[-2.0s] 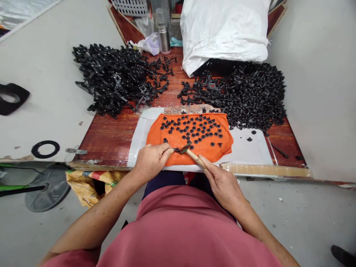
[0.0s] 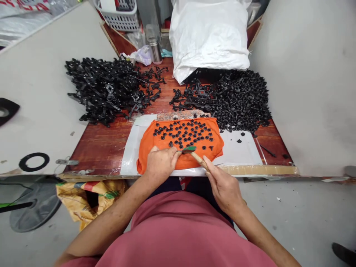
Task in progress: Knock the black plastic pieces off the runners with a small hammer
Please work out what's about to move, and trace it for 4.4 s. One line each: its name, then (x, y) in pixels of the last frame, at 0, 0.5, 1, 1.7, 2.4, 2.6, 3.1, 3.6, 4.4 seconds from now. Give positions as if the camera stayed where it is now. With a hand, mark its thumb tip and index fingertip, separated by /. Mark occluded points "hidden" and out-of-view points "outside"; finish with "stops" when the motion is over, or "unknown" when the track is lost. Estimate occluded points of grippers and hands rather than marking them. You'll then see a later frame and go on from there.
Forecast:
small green-headed hammer with wooden handle: (201, 161) hidden hidden (234, 155) (231, 157) (230, 156) (236, 155) (241, 154) (185, 149)
black plastic runner with attached pieces: hidden hidden hidden hidden hidden hidden (204, 86) (185, 104) (174, 151)
left hand: (180, 152)/(175, 156) (107, 92)/(91, 77) (172, 153)/(171, 157) (178, 153)/(173, 156) (187, 104)/(186, 103) (193, 105)/(195, 102) (196, 85)/(201, 85) (188, 107)/(194, 105) (176, 151)/(174, 145)

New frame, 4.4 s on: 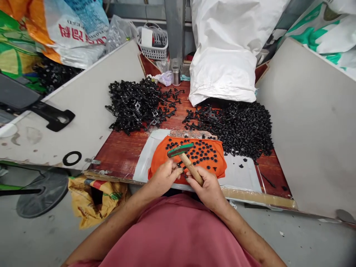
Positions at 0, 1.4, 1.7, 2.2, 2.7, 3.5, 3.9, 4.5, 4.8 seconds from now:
small green-headed hammer with wooden handle: (192, 168) (209, 188) (209, 189) (209, 186) (196, 176) (198, 175) (200, 172) (202, 178) (200, 182)
black plastic runner with attached pieces: (182, 168) (179, 177) (177, 176) (176, 175) (177, 175) (177, 175) (176, 174) (177, 177) (177, 178)
left hand: (184, 169)/(183, 162) (177, 171)/(176, 173) (176, 169)/(175, 175) (174, 170)/(171, 173) (174, 170)/(171, 171) (174, 169)/(171, 172) (172, 168)/(170, 170) (173, 171)/(171, 173) (174, 170)/(170, 172)
right hand: (188, 179)/(186, 177) (214, 198)/(209, 186) (214, 198)/(209, 186) (215, 197)/(210, 183) (206, 187)/(199, 172) (205, 186)/(199, 170) (206, 184)/(201, 167) (209, 189)/(204, 173) (208, 190)/(199, 174)

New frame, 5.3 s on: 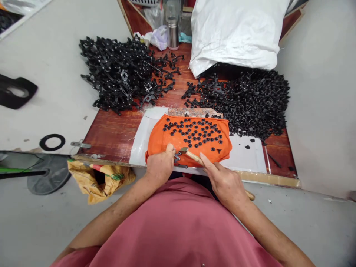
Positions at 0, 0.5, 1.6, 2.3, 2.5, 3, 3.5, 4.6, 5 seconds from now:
small green-headed hammer with wooden handle: (197, 159) (209, 155) (196, 155) (199, 152) (197, 149) (197, 146) (202, 147) (233, 152) (223, 160)
black plastic runner with attached pieces: (177, 158) (174, 156) (186, 164) (187, 164) (186, 162) (188, 162) (188, 158) (176, 153) (185, 151)
left hand: (172, 152)/(169, 154) (172, 148)/(173, 153) (188, 153)/(187, 159) (184, 154)/(183, 159) (184, 154)/(182, 158) (185, 154)/(184, 160) (187, 151)/(184, 159) (177, 147)/(175, 151) (184, 144)/(182, 150)
right hand: (209, 171)/(201, 155) (212, 167)/(207, 151) (195, 161)/(191, 159) (195, 161)/(190, 163) (193, 160)/(188, 158) (194, 162)/(188, 156) (195, 156)/(191, 154) (232, 159)/(227, 156) (223, 170)/(218, 165)

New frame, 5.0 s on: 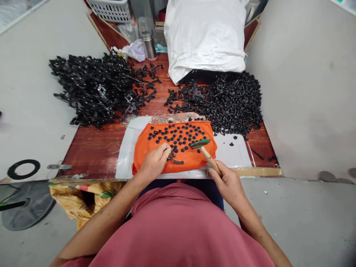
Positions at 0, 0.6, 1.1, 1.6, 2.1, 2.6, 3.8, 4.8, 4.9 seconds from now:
small green-headed hammer with wooden handle: (210, 159) (207, 165) (206, 165) (201, 161) (189, 158) (194, 164) (194, 163) (193, 160) (187, 162)
black plastic runner with attached pieces: (172, 156) (172, 156) (172, 157) (172, 157) (162, 159) (166, 160) (170, 162) stops
left hand: (170, 149)/(169, 155) (170, 149)/(169, 154) (171, 150)/(170, 155) (172, 150)/(169, 156) (164, 150)/(160, 158) (165, 153)/(162, 160) (169, 154)/(167, 158) (168, 153)/(166, 155) (167, 154)/(166, 155)
right hand: (211, 169)/(206, 165) (208, 174)/(204, 170) (207, 174)/(203, 169) (206, 172)/(200, 163) (198, 170)/(193, 157) (202, 175)/(196, 162) (201, 175)/(195, 161) (199, 171)/(193, 155) (197, 172)/(191, 158)

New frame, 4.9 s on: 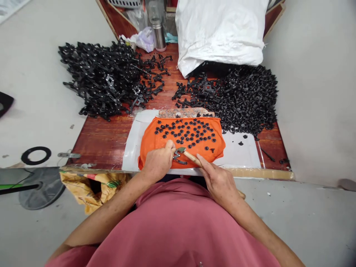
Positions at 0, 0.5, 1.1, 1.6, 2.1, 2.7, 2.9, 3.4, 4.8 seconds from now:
small green-headed hammer with wooden handle: (194, 159) (196, 155) (203, 156) (197, 158) (198, 158) (198, 158) (198, 158) (193, 145) (171, 134)
black plastic runner with attached pieces: (177, 156) (176, 160) (163, 150) (141, 132) (144, 132) (144, 133) (144, 134) (144, 133) (148, 137)
left hand: (174, 148)/(173, 150) (172, 162)/(181, 153) (166, 150)/(167, 145) (145, 129)/(138, 126) (148, 129)/(145, 125) (150, 129)/(147, 126) (150, 129)/(147, 126) (151, 129)/(149, 125) (151, 130)/(152, 135)
right hand: (204, 169)/(198, 155) (204, 165)/(198, 151) (209, 166)/(202, 151) (203, 166)/(197, 155) (203, 166)/(197, 154) (203, 166)/(199, 154) (203, 166)/(199, 154) (200, 156)/(195, 139) (179, 143)/(173, 129)

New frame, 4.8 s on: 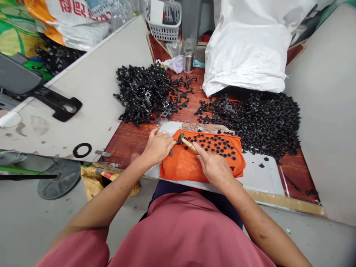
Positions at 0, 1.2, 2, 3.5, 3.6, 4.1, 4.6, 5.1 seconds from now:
small green-headed hammer with wooden handle: (192, 147) (213, 148) (212, 160) (197, 131) (195, 131) (195, 129) (209, 132) (234, 159)
black plastic runner with attached pieces: (171, 147) (167, 136) (174, 134) (175, 132) (175, 132) (175, 133) (167, 136) (172, 138)
left hand: (174, 142)/(174, 146) (171, 137)/(175, 136) (177, 135)/(175, 138) (178, 134)/(176, 135) (178, 135)/(175, 135) (178, 135)/(176, 136) (173, 132)/(175, 133) (176, 135)/(180, 134)
right hand: (199, 156)/(194, 143) (219, 160)/(215, 143) (221, 171)/(214, 155) (205, 140)/(200, 128) (203, 142)/(198, 129) (201, 139)/(198, 127) (214, 141)/(210, 127) (239, 171)/(233, 158)

